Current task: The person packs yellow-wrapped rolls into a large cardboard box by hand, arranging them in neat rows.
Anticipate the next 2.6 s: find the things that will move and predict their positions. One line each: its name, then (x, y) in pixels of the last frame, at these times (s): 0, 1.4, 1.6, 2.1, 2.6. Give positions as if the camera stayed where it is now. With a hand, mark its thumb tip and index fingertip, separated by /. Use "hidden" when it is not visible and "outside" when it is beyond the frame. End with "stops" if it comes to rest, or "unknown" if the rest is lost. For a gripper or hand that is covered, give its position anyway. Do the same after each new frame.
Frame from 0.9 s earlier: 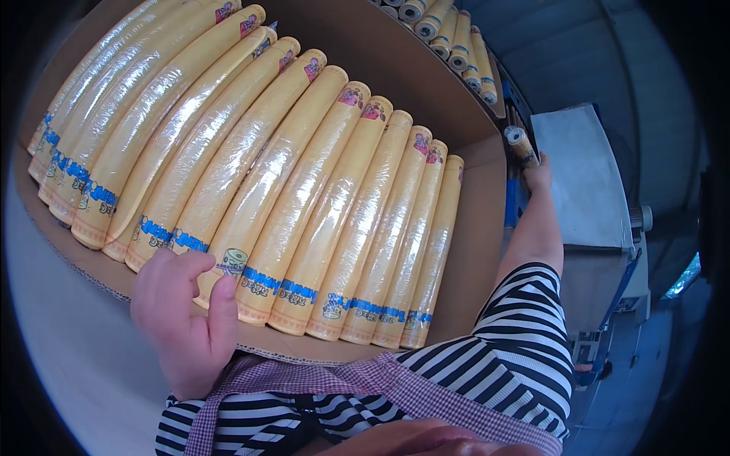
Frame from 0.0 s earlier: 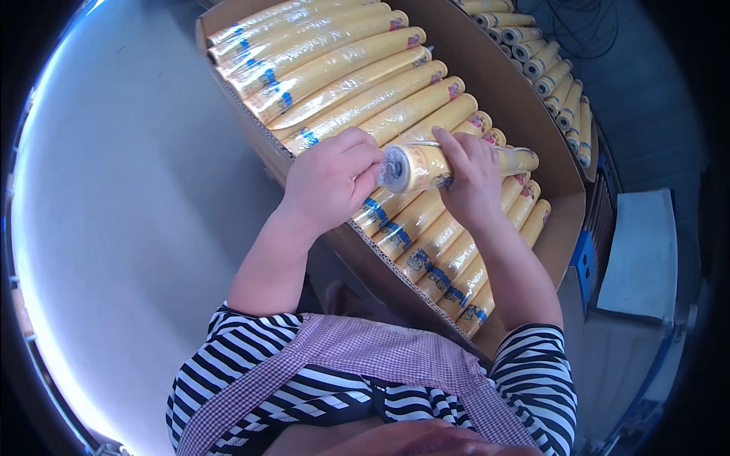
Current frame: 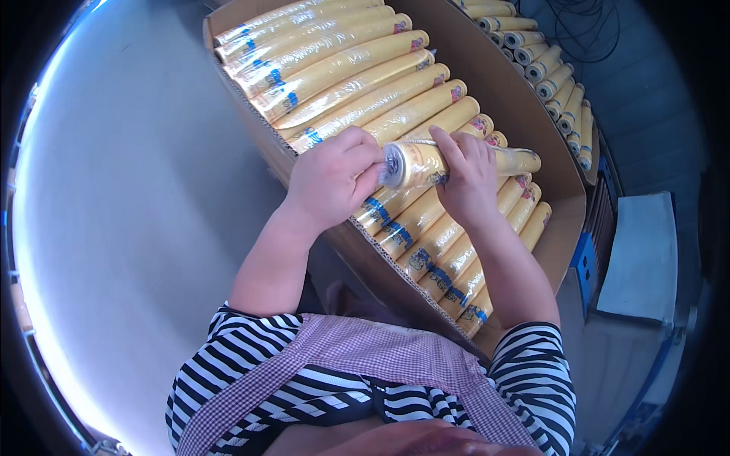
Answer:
yellow plastic-wrapped roll: (463, 162) (360, 81) (369, 79) stops
left hand: (374, 167)/(379, 158) (359, 217)/(350, 207) (354, 209)/(347, 199) (341, 196)/(339, 187) (375, 155)/(364, 149)
right hand: (447, 161)/(435, 129) (303, 113)/(295, 98) (324, 114)/(313, 87) (498, 298)/(504, 259) (501, 293)/(515, 270)

